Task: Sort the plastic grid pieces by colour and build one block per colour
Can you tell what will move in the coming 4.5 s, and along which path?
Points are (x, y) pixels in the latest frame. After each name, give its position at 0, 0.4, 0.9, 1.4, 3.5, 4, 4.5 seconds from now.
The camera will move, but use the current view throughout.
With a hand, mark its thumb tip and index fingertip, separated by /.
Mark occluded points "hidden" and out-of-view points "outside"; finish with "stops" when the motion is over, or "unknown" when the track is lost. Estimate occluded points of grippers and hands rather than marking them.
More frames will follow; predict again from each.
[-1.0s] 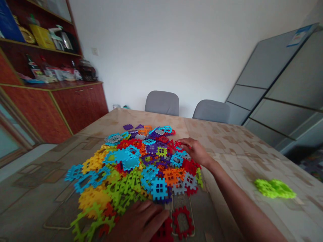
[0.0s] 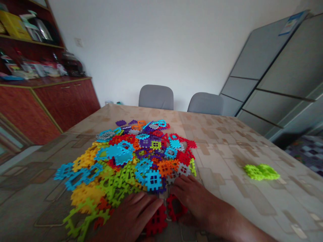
right hand: (177, 224)/(166, 197) (177, 223)/(167, 194) (170, 137)/(169, 132) (175, 142)/(171, 134) (196, 150)/(191, 153) (180, 150)/(174, 152) (157, 151)/(149, 148)

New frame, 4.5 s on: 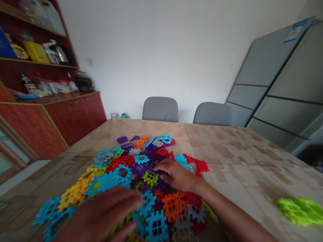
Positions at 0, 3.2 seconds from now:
left hand: (133, 215)/(140, 197) (163, 225)/(183, 192)
right hand: (161, 177)/(152, 173) (220, 221)/(207, 199)

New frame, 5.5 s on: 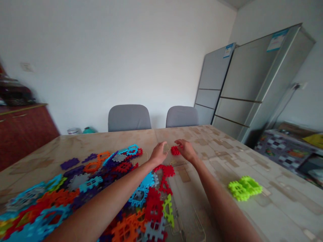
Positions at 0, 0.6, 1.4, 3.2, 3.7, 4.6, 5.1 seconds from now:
red window grid piece: hidden hidden (154, 211) (154, 211) (154, 211) (140, 219) (148, 240)
left hand: (171, 149)/(169, 143) (140, 153)/(145, 140) unknown
right hand: (172, 147)/(172, 144) (165, 157)/(155, 152) (166, 187)/(159, 186) (148, 197)/(140, 196) (159, 192)/(155, 194) (141, 226)/(136, 231) (160, 236)/(149, 220)

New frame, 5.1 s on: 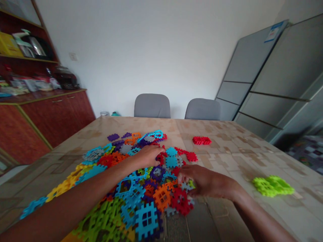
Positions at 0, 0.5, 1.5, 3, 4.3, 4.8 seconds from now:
red window grid piece: (180, 200) (184, 205) (176, 236) outside hidden hidden
pink window grid piece: hidden (178, 199) (173, 207) hidden hidden hidden
left hand: (162, 162)/(164, 155) (159, 165)/(168, 148) (171, 197)/(173, 198) outside/(183, 220) unknown
right hand: (190, 200)/(180, 188) (183, 213)/(171, 187) outside/(192, 221) outside/(180, 241) (172, 159)/(165, 158) (151, 150)/(151, 144)

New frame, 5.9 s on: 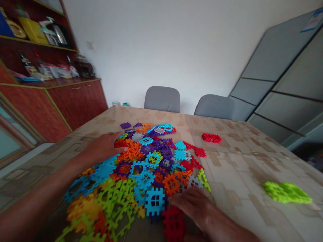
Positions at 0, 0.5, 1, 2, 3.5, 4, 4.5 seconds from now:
red open-frame grid piece: hidden hidden hidden hidden (212, 229) (213, 228) (223, 169)
red window grid piece: (174, 232) (174, 232) (174, 232) (174, 232) (182, 241) (181, 237) (185, 216)
red square grid piece: (173, 218) (179, 231) (179, 231) (179, 231) (182, 239) (181, 236) (185, 214)
left hand: (125, 144)/(124, 133) (125, 140)/(124, 132) (124, 139)/(124, 132) (121, 140)/(122, 132) (173, 239)/(184, 217) (170, 230)/(184, 215) (176, 224)/(191, 190)
right hand: (183, 237)/(167, 202) (179, 231)/(163, 214) (178, 228)/(161, 217) (194, 215)/(174, 199) outside/(204, 223) outside/(206, 225) (223, 175)/(220, 170)

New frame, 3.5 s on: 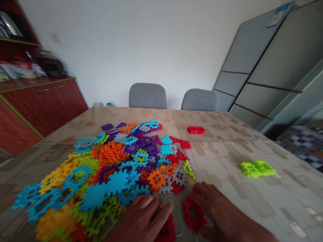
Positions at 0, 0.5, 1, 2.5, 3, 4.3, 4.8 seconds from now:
red open-frame grid piece: (194, 213) (196, 211) (205, 157) (202, 127) (201, 126) stops
red window grid piece: (166, 231) (166, 227) (168, 207) (195, 126) (194, 127) (191, 126) (191, 126)
red square grid piece: (166, 229) (166, 226) (168, 206) (195, 126) (194, 126) (191, 126) (191, 126)
left hand: (160, 231)/(170, 207) (158, 222)/(170, 206) (162, 216)/(175, 182) (194, 130)/(194, 126) (194, 130)/(193, 126) (131, 181)/(136, 182) (136, 181)/(145, 176)
right hand: (203, 229)/(189, 209) (202, 225)/(190, 210) (206, 163)/(203, 159) (198, 133)/(197, 131) (196, 131)/(195, 128) (180, 152)/(180, 153) (178, 155)/(177, 154)

